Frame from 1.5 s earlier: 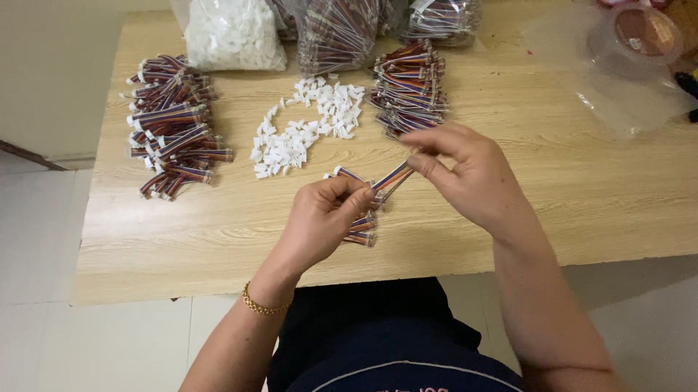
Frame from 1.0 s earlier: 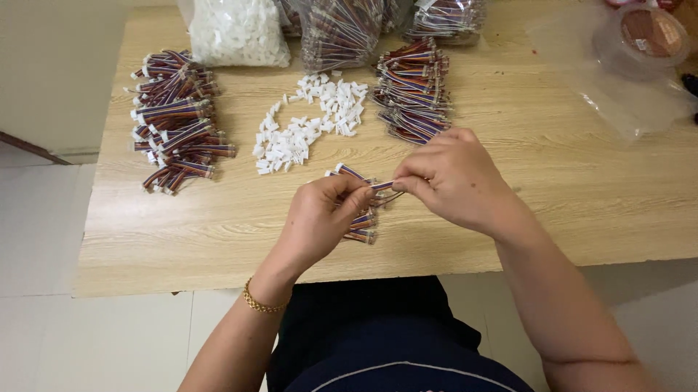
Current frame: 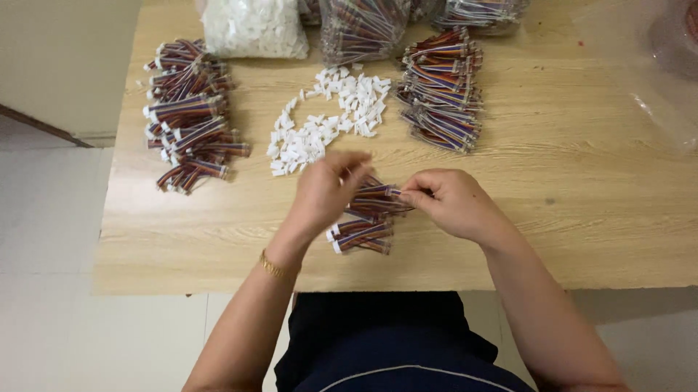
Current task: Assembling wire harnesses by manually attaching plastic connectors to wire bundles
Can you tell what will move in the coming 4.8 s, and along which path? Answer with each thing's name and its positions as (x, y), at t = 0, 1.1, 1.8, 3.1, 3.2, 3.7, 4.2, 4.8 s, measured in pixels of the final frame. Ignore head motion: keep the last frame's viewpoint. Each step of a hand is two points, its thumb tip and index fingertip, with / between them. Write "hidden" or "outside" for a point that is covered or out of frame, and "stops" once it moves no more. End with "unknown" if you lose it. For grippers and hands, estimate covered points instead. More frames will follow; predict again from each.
multicolored wire bundle: (397, 194) (414, 189) (399, 212) (401, 214) (401, 214) (402, 215) (400, 211) (399, 210)
white plastic connector: hidden (378, 183) (379, 206) (387, 207) stops
left hand: (370, 169)/(373, 160) (378, 186)/(380, 169) (371, 207)/(381, 188) (379, 208)/(390, 191) stops
right hand: (405, 197)/(405, 201) (418, 191)/(418, 196) (406, 216)/(408, 225) (412, 219)/(411, 226) (411, 219)/(410, 226) (413, 220)/(413, 228) (410, 216)/(412, 224) (409, 214)/(414, 224)

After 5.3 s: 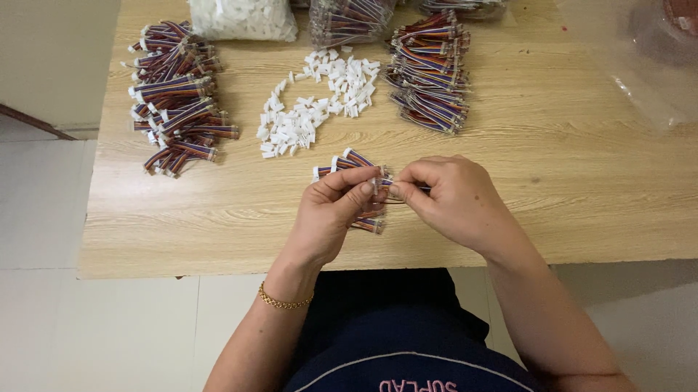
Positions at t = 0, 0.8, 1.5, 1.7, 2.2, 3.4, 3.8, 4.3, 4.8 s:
right hand: (399, 184)/(402, 194) (395, 186)/(401, 197) (393, 182)/(400, 193) (392, 183)/(400, 195) (397, 182)/(402, 192) (394, 179)/(395, 190) (389, 180)/(396, 188) (395, 176)/(389, 180) (396, 173)/(390, 175)

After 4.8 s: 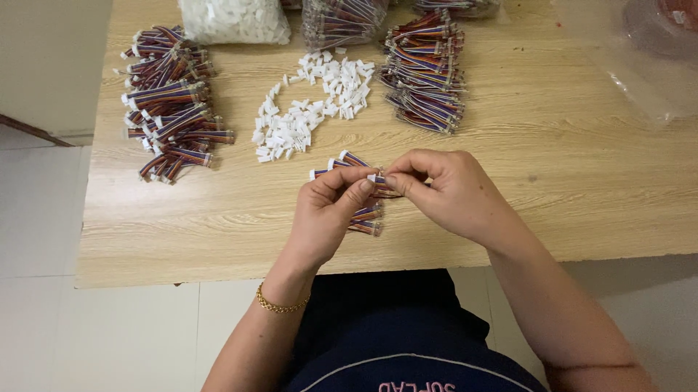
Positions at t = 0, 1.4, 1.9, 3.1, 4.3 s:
multicolored wire bundle: (384, 181) (384, 188) (395, 166) stops
white plastic connector: (372, 179) (376, 187) (357, 157) (360, 145) (374, 151)
left hand: (374, 184)/(380, 172) (380, 191)/(382, 177) (333, 153)/(345, 146) (375, 163)/(375, 170) (368, 165)/(375, 165)
right hand: (392, 177)/(386, 179) (381, 185)/(396, 192) (407, 176)/(407, 183) (406, 174)/(408, 179) (390, 166)/(395, 170)

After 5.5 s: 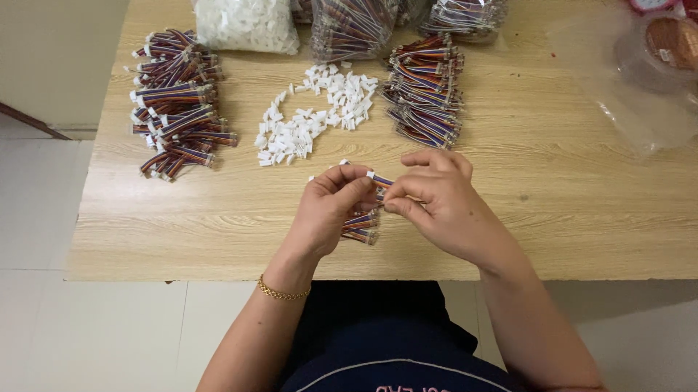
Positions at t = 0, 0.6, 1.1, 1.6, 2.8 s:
left hand: (372, 180)/(372, 173) (363, 192)/(370, 175) (361, 192)/(369, 175) (363, 192)/(368, 174) (368, 190)/(369, 171)
right hand: (387, 202)/(390, 208) (388, 199)/(394, 207) (386, 195)/(394, 203) (386, 191)/(396, 201) (377, 189)/(383, 196)

